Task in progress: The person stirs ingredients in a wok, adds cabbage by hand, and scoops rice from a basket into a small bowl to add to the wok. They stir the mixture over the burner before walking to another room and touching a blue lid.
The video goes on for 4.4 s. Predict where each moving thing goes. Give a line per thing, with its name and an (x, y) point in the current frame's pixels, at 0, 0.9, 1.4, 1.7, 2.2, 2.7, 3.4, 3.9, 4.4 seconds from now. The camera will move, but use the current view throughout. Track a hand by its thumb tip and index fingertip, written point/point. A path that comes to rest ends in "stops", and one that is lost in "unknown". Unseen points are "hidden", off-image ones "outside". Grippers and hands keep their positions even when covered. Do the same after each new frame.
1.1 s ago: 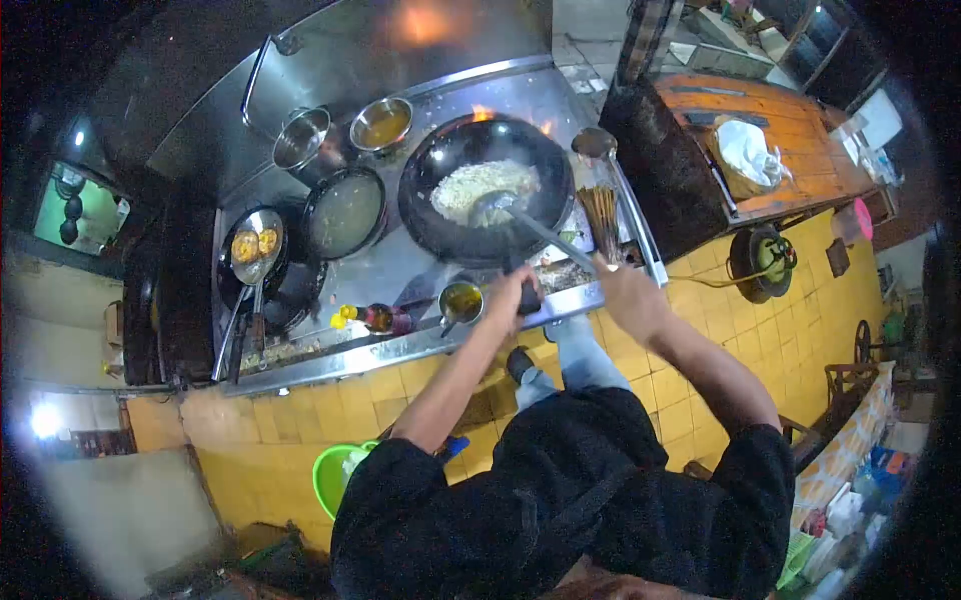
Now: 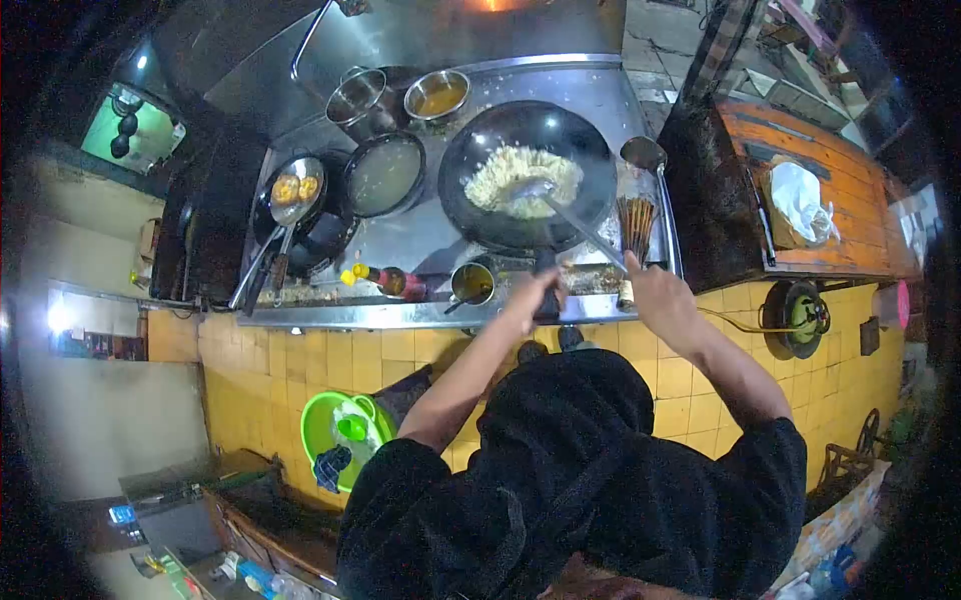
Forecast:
black wok: (526, 175) (509, 156) (509, 156) (509, 156) hidden hidden hidden hidden hidden
long-handled metal ladle: (568, 216) (564, 161) hidden hidden hidden hidden hidden hidden hidden
small white food piece: hidden hidden hidden hidden hidden hidden (212, 565) (127, 487) (117, 428)
left hand: (558, 270)/(559, 287) (542, 336)/(525, 320) (475, 520)/(471, 521) (485, 562)/(486, 564) (376, 564)/(378, 564) outside (212, 565)/(213, 565) (129, 491)/(125, 485) (116, 433)/(118, 427)
right hand: (645, 281)/(634, 254) (593, 227)/(599, 240) (462, 338)/(458, 331) (358, 497)/(353, 487) (317, 490)/(308, 488) (271, 491)/(268, 486) (249, 476)/(248, 470) (240, 408)/(243, 400) (229, 383)/(231, 378)

